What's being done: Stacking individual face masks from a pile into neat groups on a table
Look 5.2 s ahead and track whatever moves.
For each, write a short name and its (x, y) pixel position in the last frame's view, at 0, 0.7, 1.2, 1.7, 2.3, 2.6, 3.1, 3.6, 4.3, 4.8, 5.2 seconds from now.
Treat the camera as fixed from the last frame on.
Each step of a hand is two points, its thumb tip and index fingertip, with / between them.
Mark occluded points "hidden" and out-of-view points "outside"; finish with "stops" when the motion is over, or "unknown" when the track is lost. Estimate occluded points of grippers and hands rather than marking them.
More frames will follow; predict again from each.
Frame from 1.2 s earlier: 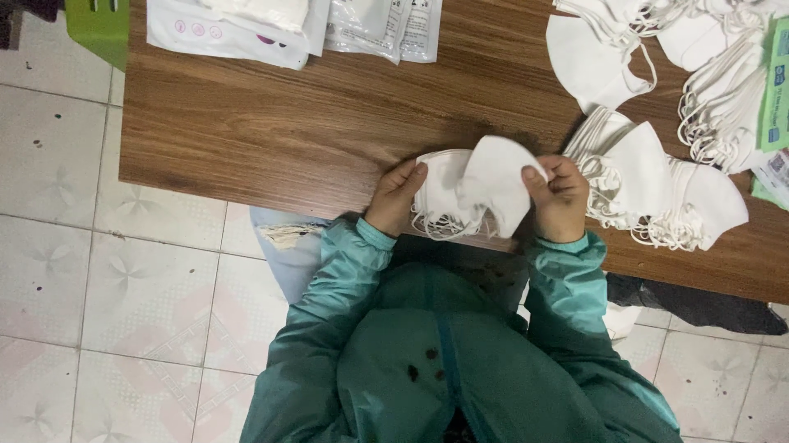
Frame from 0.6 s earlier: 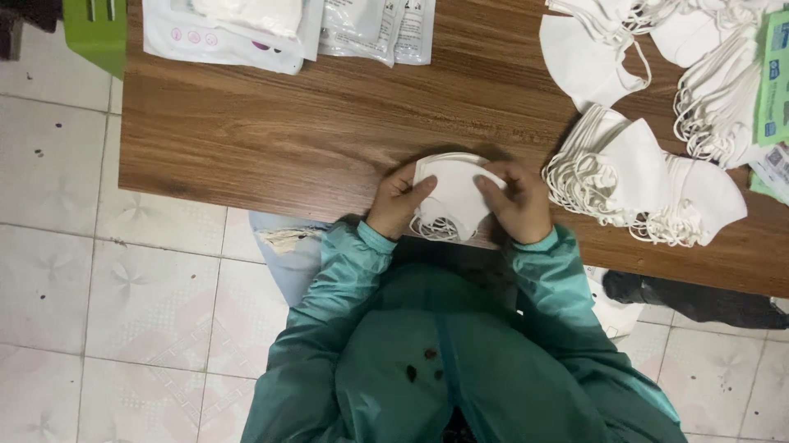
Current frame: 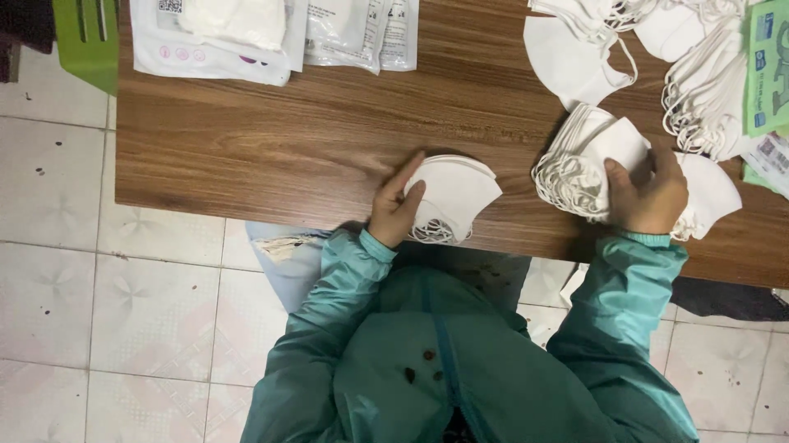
white folded face mask: (619, 154) (470, 209) (450, 204) (450, 204) (450, 204) (450, 204) hidden hidden hidden hidden hidden
white folded face mask: hidden (627, 159) (627, 159) (618, 155) (609, 179) (491, 221) (451, 208) (458, 207) (458, 207) (458, 207) hidden
white folded face mask: hidden hidden hidden hidden hidden (624, 164) (624, 164) (624, 164) (619, 157) (597, 178) (460, 214)
left hand: (422, 184)/(421, 159) (423, 178)/(436, 174) (427, 183)/(435, 182) (426, 180)/(433, 180) (426, 178)/(433, 178) (429, 178)/(435, 175) (423, 178)/(436, 179) (425, 180)/(433, 176) (425, 180)/(434, 181) (425, 180)/(436, 177) (429, 179)/(441, 178)
right hand: (611, 162)/(642, 141) (475, 188)/(479, 170) (583, 157)/(584, 146) (599, 156)/(644, 131) (626, 155)/(647, 159) (478, 204)/(490, 187) (438, 196)/(448, 183) (491, 176)/(500, 165) (613, 165)/(639, 145) (612, 166)/(639, 167) (464, 193)/(469, 178)

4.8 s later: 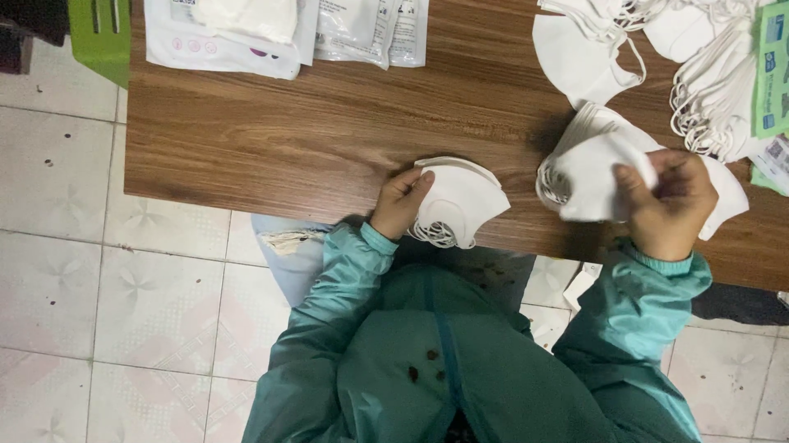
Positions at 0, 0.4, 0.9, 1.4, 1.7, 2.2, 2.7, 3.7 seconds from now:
white folded face mask: (604, 176) (466, 210) (458, 206) (466, 204) (466, 204) (466, 204) hidden hidden
white folded face mask: hidden (627, 159) (627, 159) (627, 159) (624, 151) (597, 177) (461, 207) (468, 205)
right hand: (620, 164)/(647, 165) (470, 189)/(476, 174) (457, 182)/(464, 169) (627, 142)/(636, 139) (614, 157)/(646, 133) (614, 161)/(633, 156) (461, 184)/(466, 170) (617, 157)/(647, 130)

